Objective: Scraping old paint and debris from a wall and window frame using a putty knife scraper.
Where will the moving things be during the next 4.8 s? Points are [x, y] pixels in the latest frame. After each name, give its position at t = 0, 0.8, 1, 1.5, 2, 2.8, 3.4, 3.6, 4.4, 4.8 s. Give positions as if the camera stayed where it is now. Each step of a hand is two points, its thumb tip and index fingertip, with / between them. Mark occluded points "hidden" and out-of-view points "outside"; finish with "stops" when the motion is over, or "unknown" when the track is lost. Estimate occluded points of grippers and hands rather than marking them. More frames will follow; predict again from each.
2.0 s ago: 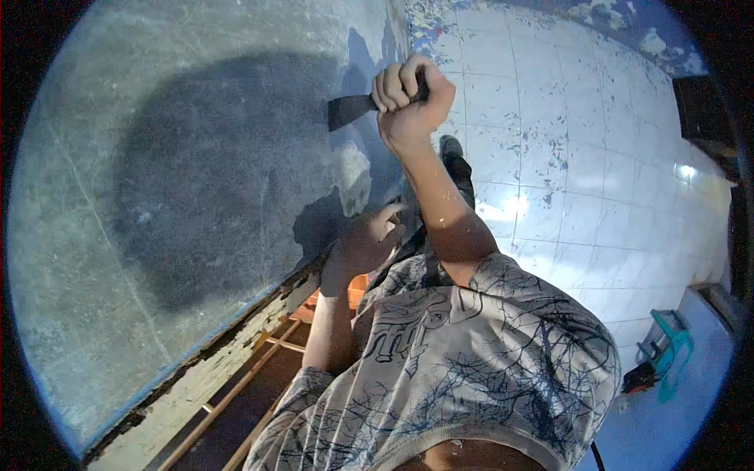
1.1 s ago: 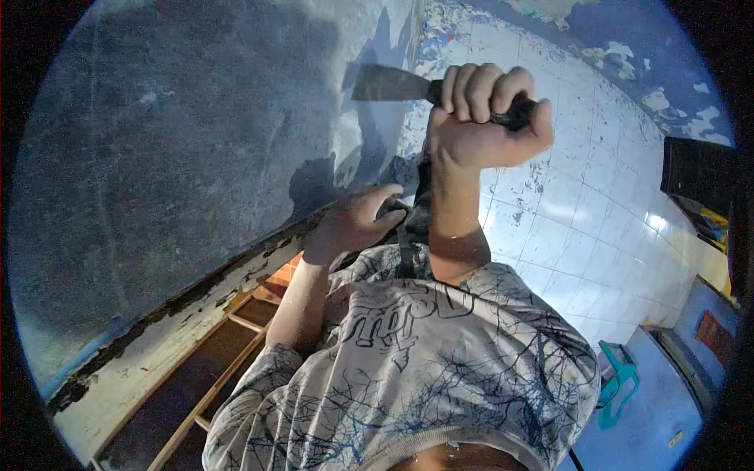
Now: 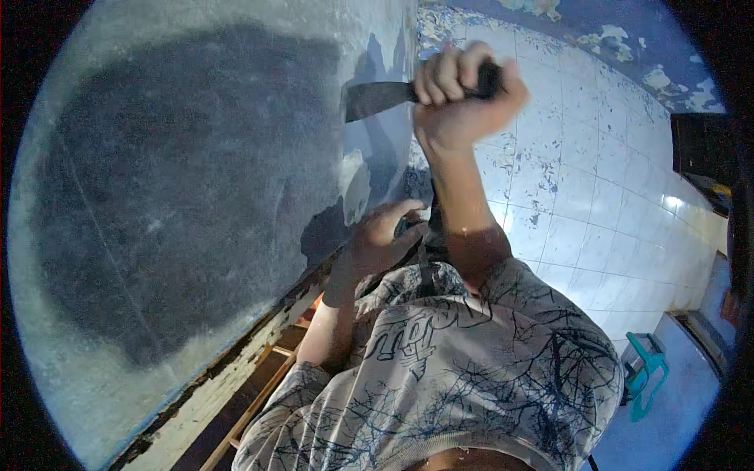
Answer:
putty knife with black handle: [412, 92] [391, 140] [397, 149] [406, 120] [384, 120] [403, 137] [377, 157] [388, 153] [393, 201] [368, 220]
left hand: [427, 230]/[423, 207] [420, 245]/[420, 225] [422, 254]/[420, 232] [410, 254]/[406, 230] [412, 254]/[411, 230] [410, 264]/[406, 242] [416, 267]/[413, 242] [418, 268]/[417, 245] [404, 265]/[400, 244] [394, 275]/[394, 255]
right hand: [513, 62]/[465, 84] [461, 123]/[433, 132] [480, 118]/[434, 132] [493, 109]/[444, 118] [475, 84]/[426, 103] [492, 121]/[438, 132] [439, 114]/[396, 130] [447, 129]/[407, 140] [401, 204]/[395, 213] [349, 256]/[356, 252]

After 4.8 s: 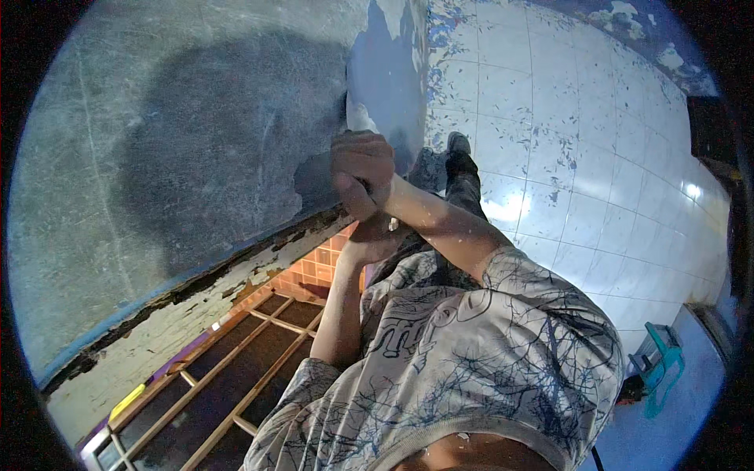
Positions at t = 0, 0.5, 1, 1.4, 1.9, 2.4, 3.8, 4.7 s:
putty knife with black handle: [357, 153] [344, 149] [347, 139] [343, 145] [353, 105] [335, 166] [315, 229] [316, 204]
left hand: [401, 237]/[401, 217] [405, 238]/[397, 211] [411, 227]/[404, 211] [404, 222]/[401, 204] [407, 216]/[403, 203] [393, 224]/[389, 208] [424, 235]/[425, 213] [421, 236]/[421, 218]
right hand: [336, 190]/[347, 192] [354, 184]/[355, 194] [334, 164]/[342, 169] [346, 181]/[357, 183] [341, 134]/[352, 143] [306, 195]/[327, 193] [418, 181]/[404, 210] [314, 162]/[338, 194]

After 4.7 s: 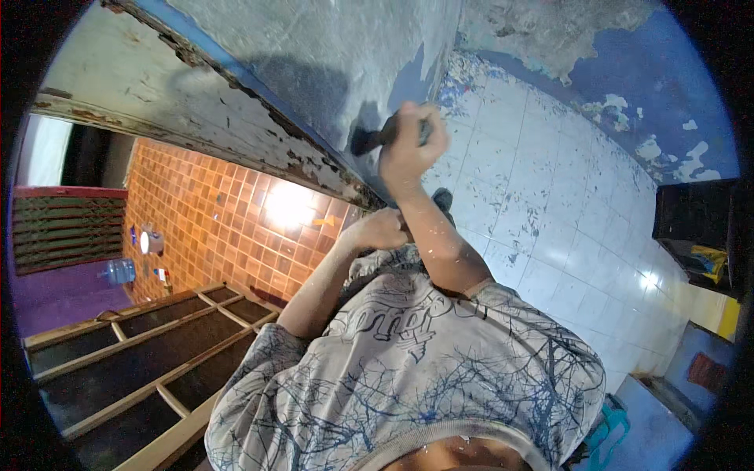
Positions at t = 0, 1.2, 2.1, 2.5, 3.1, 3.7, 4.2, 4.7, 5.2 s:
putty knife with black handle: [386, 135] [398, 159] [438, 130] [445, 103] [413, 117] [415, 84] [420, 87] [422, 106] [417, 90]
left hand: [409, 236]/[410, 223] [410, 216]/[410, 208] [454, 134]/[443, 120] [465, 87]/[448, 94] [417, 106]/[405, 102] [432, 67]/[419, 66] [424, 79]/[414, 68] [422, 84]/[412, 79] [427, 79]/[416, 75]
right hand: [406, 103]/[402, 137] [418, 131]/[407, 141] [466, 136]/[467, 115] [462, 115]/[469, 91] [420, 120]/[425, 100] [427, 89]/[439, 74] [425, 92]/[437, 80] [419, 99]/[428, 86] [425, 92]/[441, 85]

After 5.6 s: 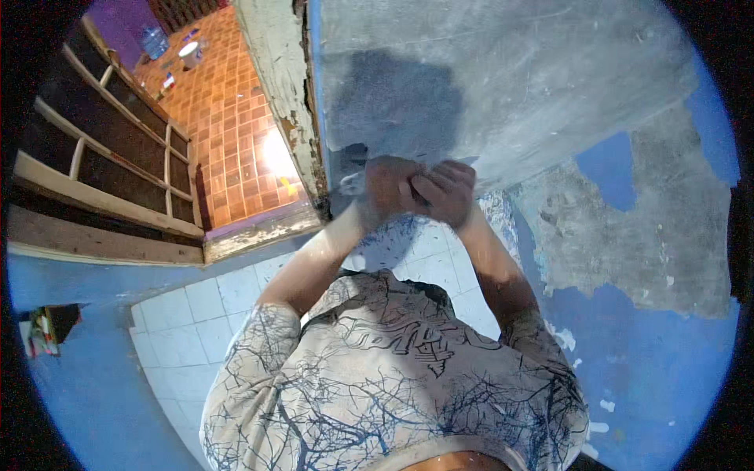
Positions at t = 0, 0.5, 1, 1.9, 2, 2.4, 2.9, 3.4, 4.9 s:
putty knife with black handle: [401, 179] [403, 167] [417, 171] [412, 165] [406, 170] [398, 185] [384, 162] [396, 171] [370, 174]
left hand: [418, 183]/[411, 176] [436, 172]/[430, 158] [444, 171]/[436, 165] [428, 167]/[425, 158] [425, 165]/[424, 152] [415, 175]/[410, 169] [412, 159]/[403, 150] [418, 155]/[418, 141] [394, 165]/[385, 163]
right hand: [412, 183]/[420, 184] [416, 173]/[431, 178] [425, 174]/[439, 181] [410, 165]/[427, 176] [410, 180]/[429, 185] [394, 193]/[408, 196] [389, 159]/[404, 162] [390, 173]/[408, 177] [356, 165]/[375, 172]

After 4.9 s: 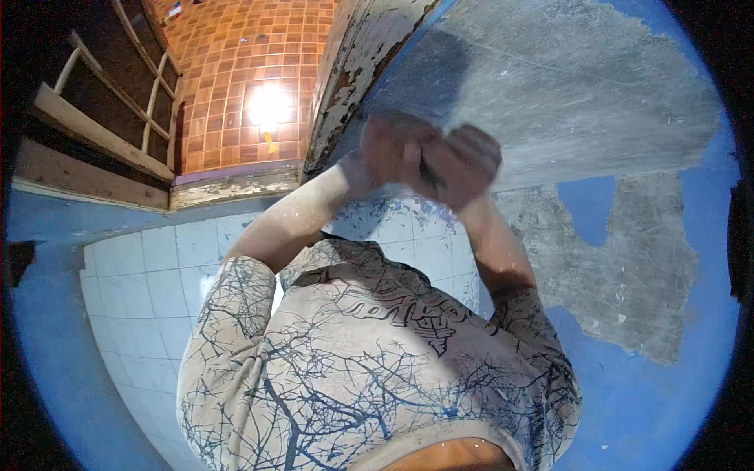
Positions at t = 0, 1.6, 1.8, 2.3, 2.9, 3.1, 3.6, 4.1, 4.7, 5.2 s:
putty knife with black handle: [415, 159] [433, 175] [450, 190] [495, 229] [510, 201] [497, 191] [476, 194] [468, 186] stops
left hand: [436, 157]/[426, 152] [442, 174]/[439, 162] [453, 202]/[452, 187] [393, 169]/[391, 146] [330, 15]/outside [310, 14]/[309, 1] [243, 39]/outside [405, 120]/[423, 91] [437, 144]/[456, 139] [453, 149]/[460, 140]
right hand: [413, 147]/[429, 160] [419, 173]/[437, 175] [445, 182]/[459, 179] [536, 229]/[517, 231] [544, 222]/[532, 221] [530, 222]/[511, 218] [498, 235]/[484, 226] [493, 218]/[479, 211] [477, 222]/[462, 208] [490, 226]/[472, 211]

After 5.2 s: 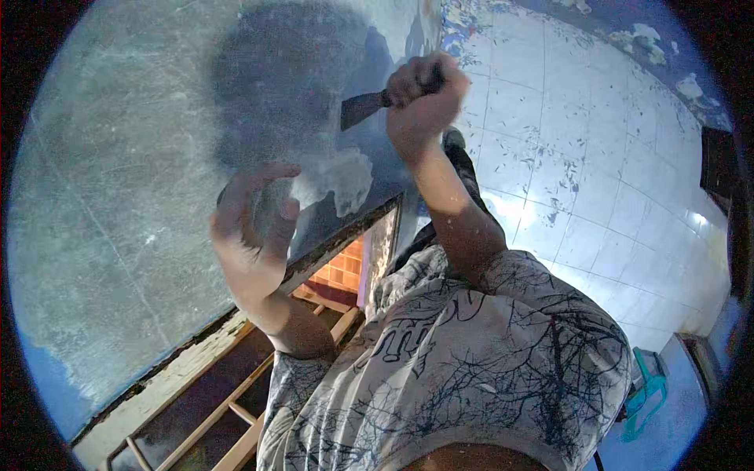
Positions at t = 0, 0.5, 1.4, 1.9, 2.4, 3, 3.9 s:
putty knife with black handle: [386, 98] [371, 142] [380, 151] [355, 181] [347, 220] [360, 128] [417, 55]
left hand: [293, 196]/[283, 170] [243, 216]/[262, 160] [197, 242]/[239, 168] [201, 248]/[236, 173] [214, 251]/[247, 177] [219, 236]/[250, 177] [258, 209]/[280, 186]
right hand: [467, 61]/[435, 86] [431, 128]/[400, 139] [436, 140]/[401, 151] [390, 201]/[370, 195] [341, 253]/[348, 247] [361, 115]/[364, 130] [480, 22]/[467, 42]

